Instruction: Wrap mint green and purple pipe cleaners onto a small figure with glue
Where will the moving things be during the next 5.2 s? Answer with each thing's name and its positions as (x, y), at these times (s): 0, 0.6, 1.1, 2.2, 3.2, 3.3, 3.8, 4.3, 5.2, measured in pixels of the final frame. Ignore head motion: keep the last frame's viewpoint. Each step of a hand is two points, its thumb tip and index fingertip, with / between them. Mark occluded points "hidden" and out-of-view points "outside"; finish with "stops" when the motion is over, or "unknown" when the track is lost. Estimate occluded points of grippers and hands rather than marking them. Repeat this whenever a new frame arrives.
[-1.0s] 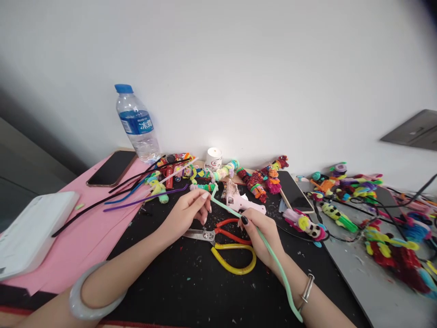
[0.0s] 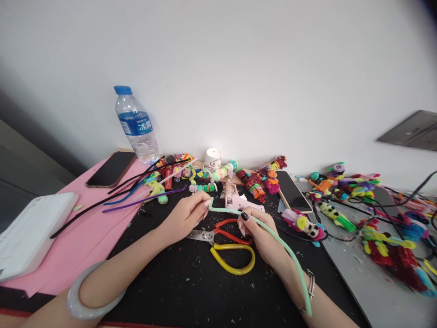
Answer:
mint green pipe cleaner: (274, 235) (270, 228) (263, 246) (254, 223) (260, 214) (261, 214) (260, 213) (259, 214) (263, 215)
left hand: (209, 202)/(206, 212) (210, 205)/(211, 214) (208, 201)/(208, 212) (205, 210)/(211, 214) (218, 224)/(221, 231) (219, 221)/(219, 229) (220, 223)/(219, 232) (222, 228)/(222, 238) (223, 231)/(223, 242)
right hand: (243, 214)/(243, 231) (244, 214)/(243, 227) (242, 222)/(233, 227) (237, 221)/(234, 234) (238, 216)/(236, 237) (238, 215)/(235, 236) (235, 216)/(234, 235) (234, 217)/(231, 236) (232, 218)/(232, 239)

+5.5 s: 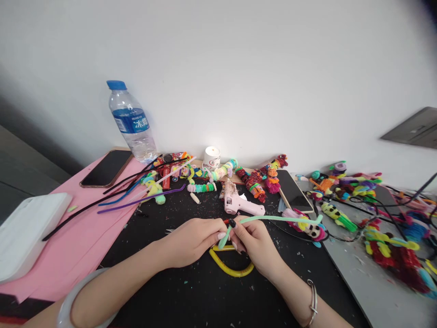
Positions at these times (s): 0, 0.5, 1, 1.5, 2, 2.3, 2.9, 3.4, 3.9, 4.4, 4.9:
mint green pipe cleaner: (266, 218) (275, 220) (277, 224) (277, 224) (275, 216) (281, 239) (279, 236) (280, 237) (278, 235) (278, 234) (282, 236)
left hand: (222, 233)/(222, 243) (224, 244)/(226, 237) (219, 235)/(222, 236) (219, 235)/(220, 238) (218, 232)/(218, 236) (218, 231)/(220, 234) (216, 227)/(219, 228) stops
right hand: (231, 220)/(231, 241) (236, 218)/(235, 240) (235, 218)/(235, 240) (235, 219)/(233, 240) (232, 225)/(230, 221) (229, 230)/(228, 228) (234, 225)/(230, 226) stops

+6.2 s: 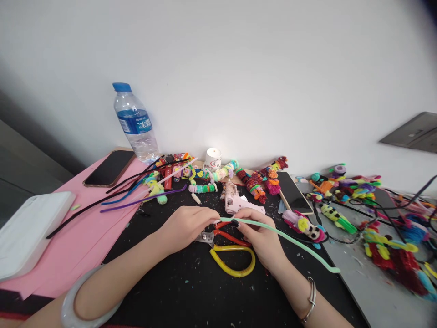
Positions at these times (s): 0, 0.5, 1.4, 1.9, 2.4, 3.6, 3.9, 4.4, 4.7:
mint green pipe cleaner: (280, 233) (283, 234) (282, 233) (290, 232) stops
left hand: (214, 221)/(219, 221) (213, 220)/(219, 220) (214, 222)/(220, 223) (216, 218)/(221, 206) (212, 207)/(210, 209) (204, 192)/(202, 198) (205, 195)/(196, 204) (200, 189)/(197, 205) (203, 196)/(209, 190)
right hand: (235, 222)/(234, 221) (236, 221)/(236, 220) (235, 221)/(234, 222) (240, 216)/(241, 217) stops

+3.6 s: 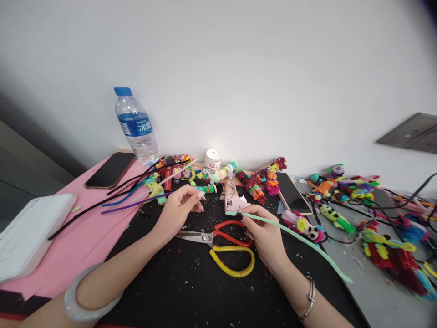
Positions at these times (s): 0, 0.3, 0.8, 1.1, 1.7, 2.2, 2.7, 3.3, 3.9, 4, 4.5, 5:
left hand: (204, 192)/(201, 199) (204, 196)/(196, 205) (200, 190)/(196, 205) (203, 197)/(209, 191) (209, 201)/(203, 212) (205, 203)/(209, 204) (199, 215)/(201, 218) (210, 211)/(211, 213) (212, 208)/(216, 206) (213, 208)/(215, 206) (209, 206)/(203, 211) (209, 203)/(201, 207)

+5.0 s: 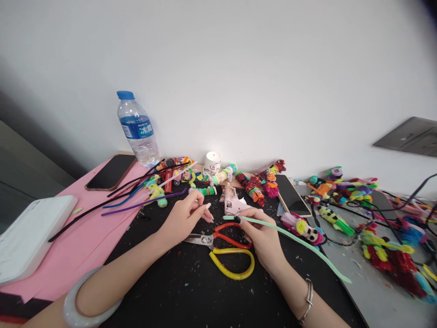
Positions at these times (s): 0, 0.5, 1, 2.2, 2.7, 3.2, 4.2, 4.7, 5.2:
mint green pipe cleaner: (289, 235) (289, 235) (289, 235) (287, 236) (287, 235) (284, 236) (277, 248) (276, 244) (275, 244)
left hand: (209, 205)/(202, 209) (209, 203)/(202, 206) (206, 200)/(209, 197) (214, 216)/(206, 221) (214, 216)/(212, 214) (219, 227)/(221, 222) (215, 226)/(221, 226) stops
right hand: (238, 218)/(238, 219) (238, 219)/(238, 219) (238, 219)/(238, 220) (236, 219)/(236, 221) (236, 221)/(236, 222) (236, 222)/(235, 222) (233, 228)/(229, 227) stops

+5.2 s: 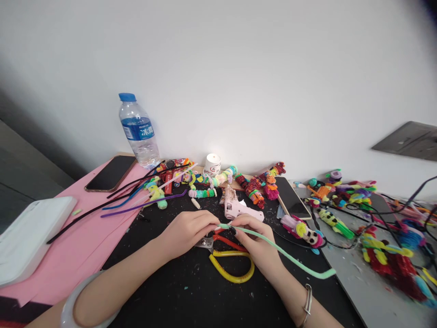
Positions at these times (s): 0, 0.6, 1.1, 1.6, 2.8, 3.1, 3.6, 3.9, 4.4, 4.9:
mint green pipe cleaner: (276, 247) (275, 245) (270, 254) (263, 262) (268, 253) (268, 255) (271, 215) (270, 218) (255, 210) (232, 211)
left hand: (215, 227)/(220, 228) (214, 220)/(220, 223) (220, 220)/(222, 217) (220, 218)/(226, 228) (217, 215)/(220, 216) (218, 214)/(215, 225) (228, 235)/(215, 245) (229, 256)/(212, 260) (230, 275)/(221, 284) (226, 283)/(215, 293)
right hand: (235, 229)/(231, 228) (238, 224)/(237, 225) (234, 231)/(232, 232) (233, 237)/(227, 239) (234, 232)/(227, 238) (232, 235)/(223, 240) (239, 227)/(240, 246) (236, 231)/(237, 249) (228, 239)/(231, 258) (223, 263)/(228, 272)

